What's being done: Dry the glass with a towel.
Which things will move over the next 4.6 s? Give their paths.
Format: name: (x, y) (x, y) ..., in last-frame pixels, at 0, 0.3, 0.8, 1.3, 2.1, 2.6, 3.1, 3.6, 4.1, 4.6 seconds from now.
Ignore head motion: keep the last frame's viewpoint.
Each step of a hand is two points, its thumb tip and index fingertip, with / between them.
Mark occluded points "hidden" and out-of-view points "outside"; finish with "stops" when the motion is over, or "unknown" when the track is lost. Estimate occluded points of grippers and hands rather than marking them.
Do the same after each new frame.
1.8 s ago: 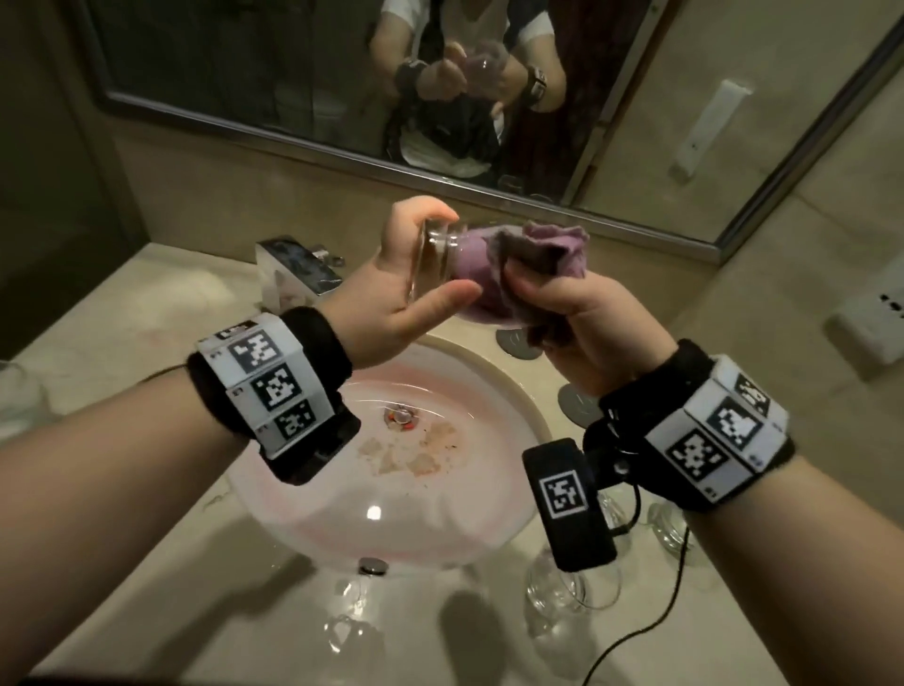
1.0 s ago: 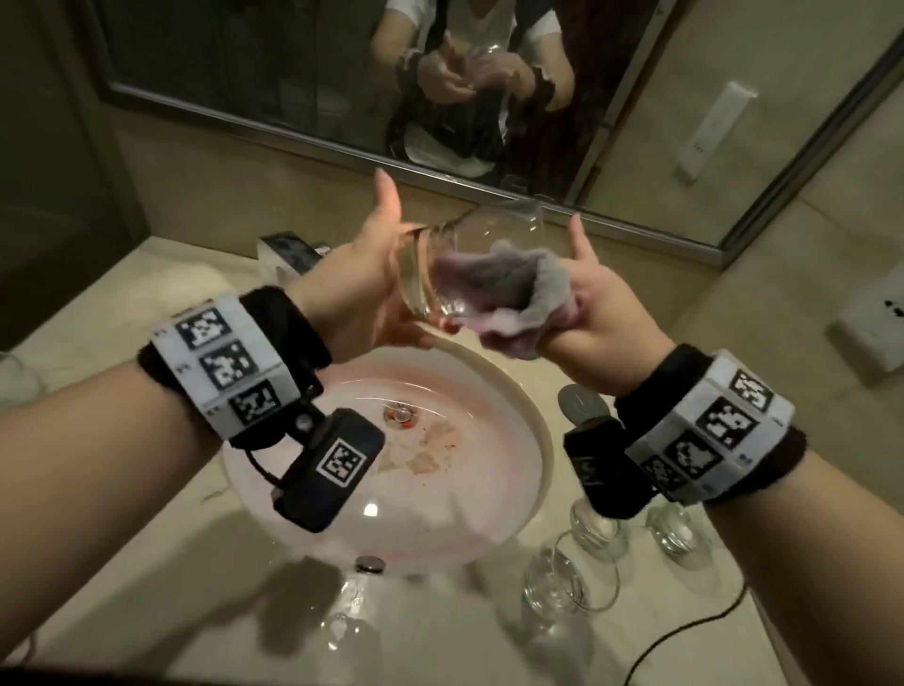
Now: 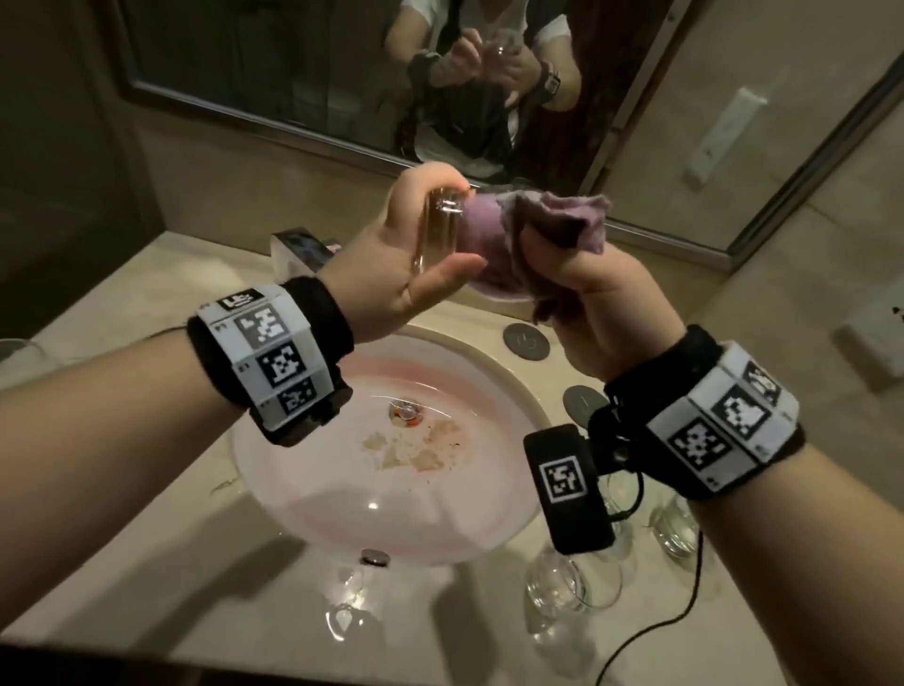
clear glass tumbler: (483, 243) (482, 250) (474, 244) (479, 249) (470, 267) (467, 277) (470, 281) (465, 290) (418, 284) (445, 289)
purple and gray towel: (534, 240) (511, 283) (495, 265) (515, 245) (493, 284) (500, 278) (509, 277) (514, 289) (534, 249) (464, 335)
left hand: (483, 257)/(469, 184) (445, 170)/(477, 258) (425, 161)/(476, 248) (465, 265)/(461, 218) (443, 203)/(470, 278) (432, 210)/(460, 266) (468, 312)/(455, 242) (466, 317)/(451, 247) (382, 234)/(406, 297) (419, 238)/(431, 294)
right hand: (502, 250)/(481, 231) (477, 306)/(468, 287) (477, 289)/(460, 250) (480, 273)/(480, 236) (473, 300)/(457, 268) (481, 303)/(468, 271) (487, 280)/(471, 265) (516, 251)/(475, 268) (523, 241)/(502, 224) (456, 334)/(425, 320)

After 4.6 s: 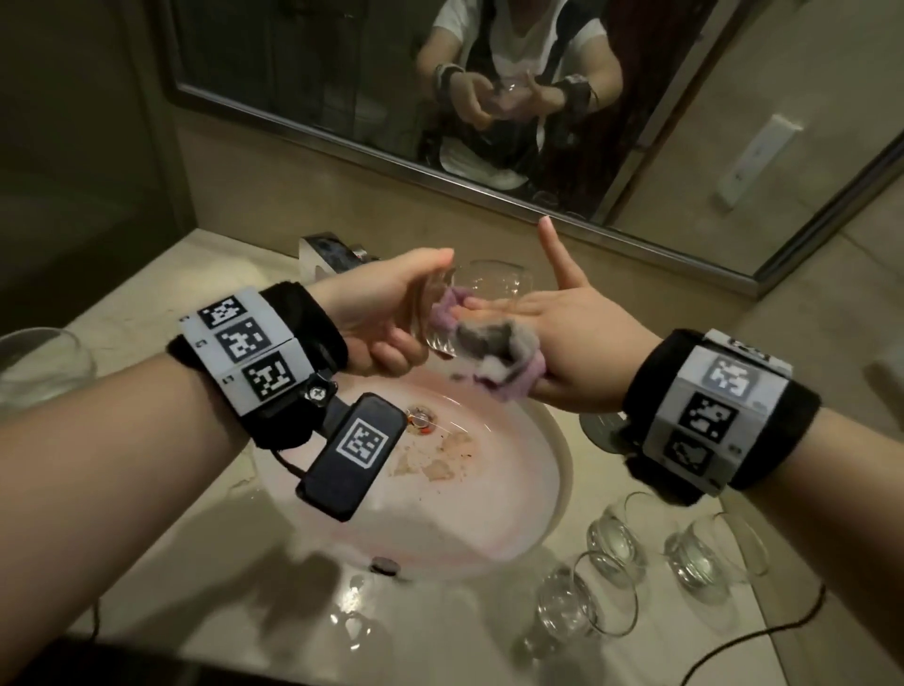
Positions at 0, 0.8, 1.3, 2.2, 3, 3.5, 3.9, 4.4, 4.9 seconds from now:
clear glass tumbler: (477, 304) (466, 283) (450, 273) (360, 329) (282, 348) (249, 393) (288, 384) (298, 391) (268, 366)
purple and gray towel: (494, 351) (603, 224) (520, 271) (455, 318) (370, 370) (370, 378) (397, 387) (360, 349) (325, 372)
left hand: (455, 252)/(464, 308) (430, 217)/(437, 250) (401, 210)/(412, 276) (379, 348)/(356, 275) (309, 391)/(280, 278) (254, 454)/(260, 304) (291, 406)/(282, 336) (326, 415)/(300, 345) (309, 399)/(266, 313)
right hand: (488, 350)/(455, 333) (577, 202)/(558, 214) (493, 287)/(491, 250) (447, 296)/(423, 282) (384, 322)/(340, 338) (394, 341)/(351, 341) (404, 330)/(335, 370) (331, 358)/(344, 309) (322, 373)/(302, 369)

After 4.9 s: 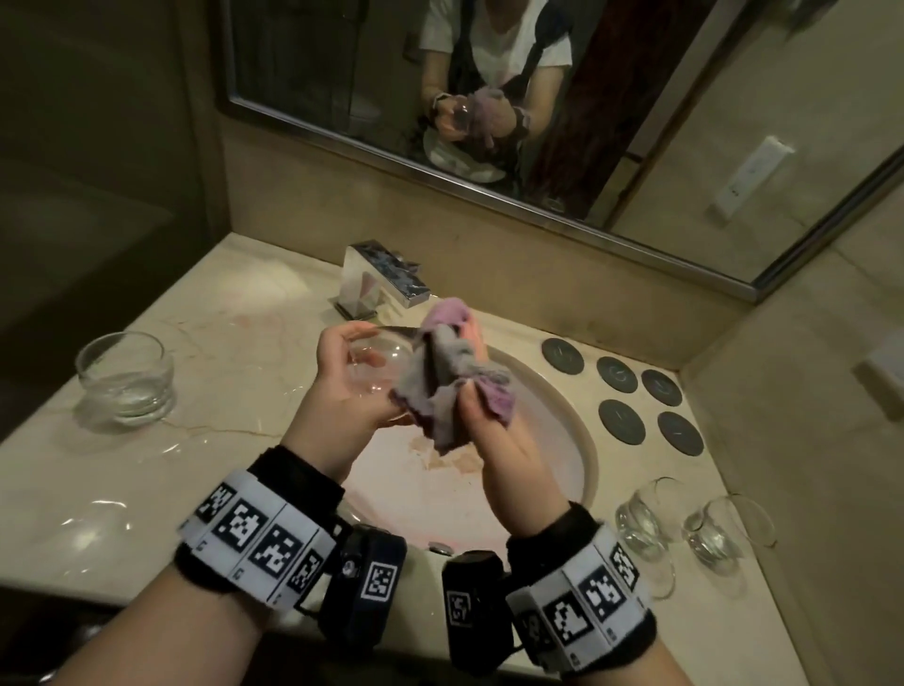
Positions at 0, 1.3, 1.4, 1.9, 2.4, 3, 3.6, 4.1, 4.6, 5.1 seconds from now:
clear glass tumbler: (388, 368) (420, 345) (395, 345) (393, 413) (524, 464) (876, 585) (707, 591) (698, 591) stops
purple and gray towel: (449, 373) (469, 396) (492, 384) (487, 405) (536, 448) (796, 539) (669, 517) (672, 520) (600, 491) (396, 378)
left hand: (427, 396)/(382, 322) (440, 398)/(402, 289) (425, 389)/(386, 286) (380, 433)/(411, 343) (540, 503)/(550, 413) (876, 510)/(781, 482) (645, 504)/(681, 491) (647, 505)/(680, 491) (573, 475)/(609, 457) (154, 371)/(153, 334)
right hand: (454, 374)/(423, 371) (498, 354)/(439, 348) (517, 352)/(470, 337) (475, 378)/(457, 375) (547, 441)/(530, 397) (818, 623)/outside (679, 612)/(729, 555) (691, 629)/(735, 556) (617, 520)/(638, 395) (429, 338)/(389, 331)

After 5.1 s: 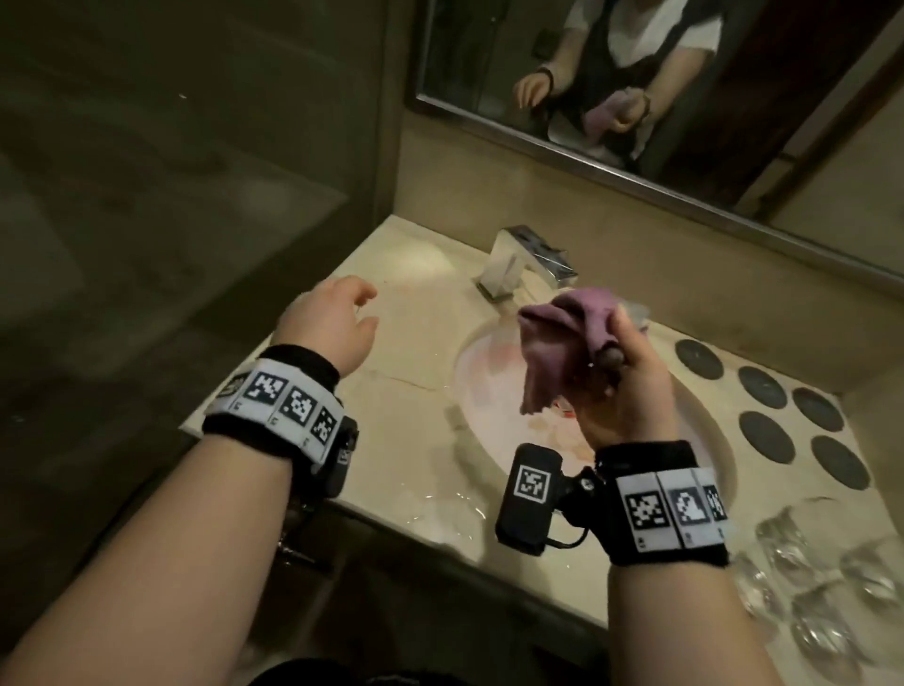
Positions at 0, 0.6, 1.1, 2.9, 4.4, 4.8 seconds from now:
clear glass tumbler: (332, 320) (333, 314) (491, 358) (695, 313) (726, 314) (746, 322)
purple and gray towel: (572, 342) (595, 344) (689, 420) (743, 323) (769, 337) (786, 350)
left hand: (373, 313)/(370, 285) (349, 334)/(336, 341) (474, 345)/(484, 342) (684, 315)/(692, 318) (759, 330)/(756, 330) (761, 313)/(781, 332)
right hand: (612, 307)/(568, 300) (684, 335)/(627, 311) (768, 394)/(707, 375) (749, 294)/(739, 276) (785, 288)/(765, 299) (818, 301)/(779, 310)

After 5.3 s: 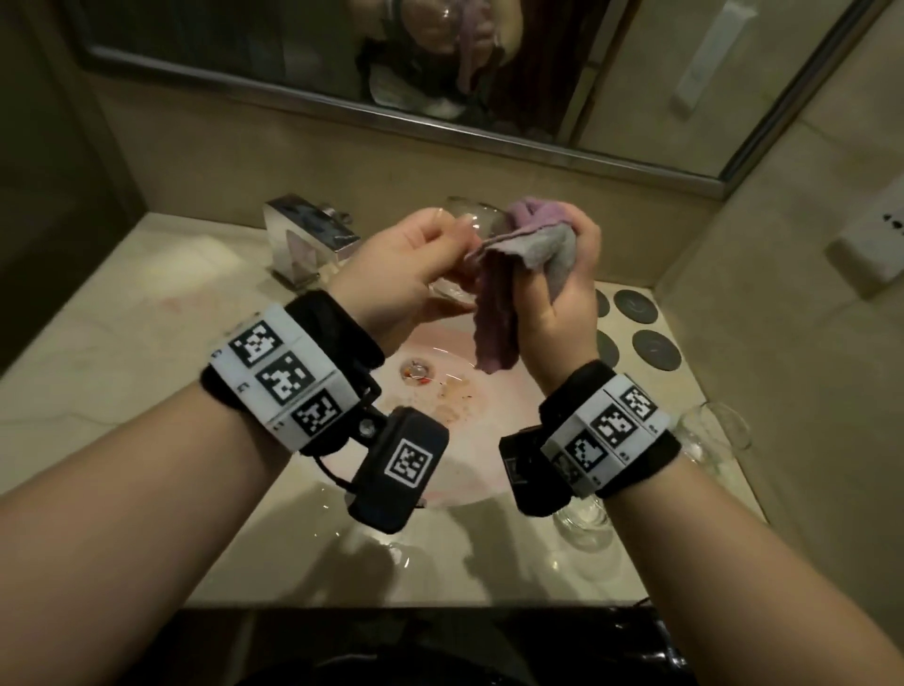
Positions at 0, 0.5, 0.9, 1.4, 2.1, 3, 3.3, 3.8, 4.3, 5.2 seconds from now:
clear glass tumbler: (470, 252) (440, 199) (418, 211) (447, 203) (472, 194) (396, 249) (390, 278) (396, 237) (406, 184) (416, 174)
purple and gray towel: (520, 269) (483, 251) (450, 235) (495, 205) (525, 197) (441, 247) (442, 257) (446, 249) (455, 213) (483, 178)
left hand: (475, 223)/(476, 253) (423, 194)/(433, 216) (436, 173)/(442, 197) (411, 126)/(432, 154) (484, 150)/(431, 125) (366, 223)/(374, 212) (390, 235)/(403, 235) (355, 182)/(376, 175) (349, 117)/(371, 136) (442, 225)/(420, 123)
right hand: (510, 231)/(534, 209) (499, 203)/(511, 192) (432, 239)/(462, 142) (496, 179)/(468, 174) (523, 197)/(501, 195) (425, 237)/(463, 175) (443, 247)/(406, 229) (437, 254)/(459, 199) (446, 218)/(476, 172) (480, 171)/(460, 182)

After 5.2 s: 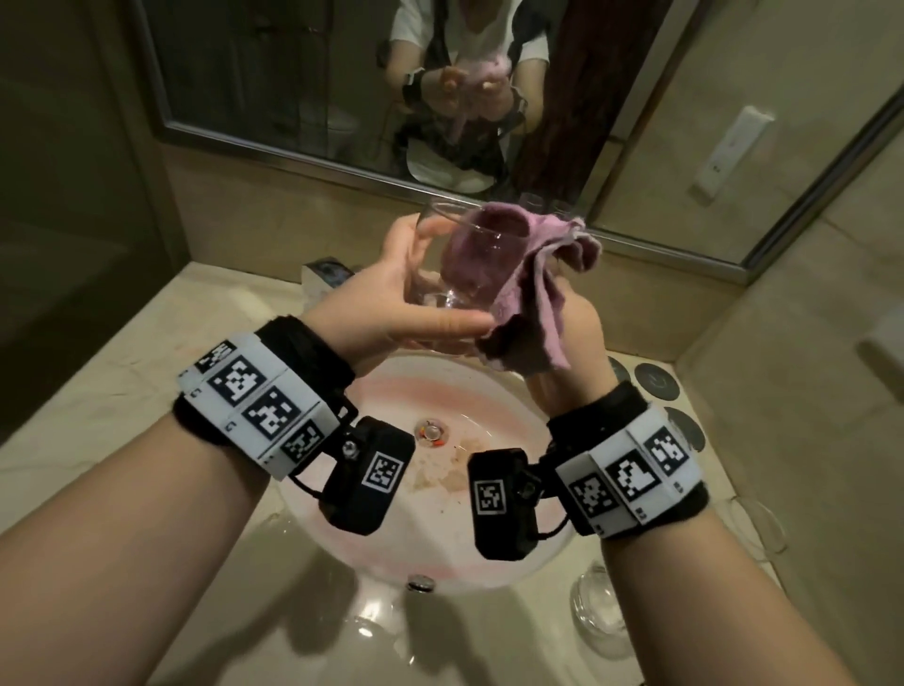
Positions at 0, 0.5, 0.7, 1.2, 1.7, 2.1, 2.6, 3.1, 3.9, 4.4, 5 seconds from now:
clear glass tumbler: (463, 272) (435, 290) (423, 287) (443, 322) (459, 298) (474, 293) (470, 270) (447, 288) (467, 266) (472, 296) (485, 282)
purple and gray towel: (525, 276) (514, 292) (478, 292) (480, 344) (512, 303) (515, 304) (500, 275) (481, 282) (510, 269) (511, 295) (521, 282)
left hand: (494, 335)/(470, 225) (442, 280)/(441, 265) (423, 251)/(457, 282) (433, 254)/(483, 301) (489, 271)/(446, 256) (454, 230)/(448, 234) (442, 200)/(439, 246) (425, 207)/(455, 304) (456, 219)/(438, 227) (445, 230)/(472, 290) (450, 222)/(469, 278)
right hand: (521, 267)/(504, 279) (497, 251)/(488, 235) (499, 359)/(458, 260) (486, 400)/(436, 308) (475, 328)/(464, 316) (486, 302)/(457, 295) (462, 272)/(452, 271) (450, 302)/(444, 298) (482, 279)/(487, 284) (481, 314)/(480, 311) (497, 293)/(502, 300)

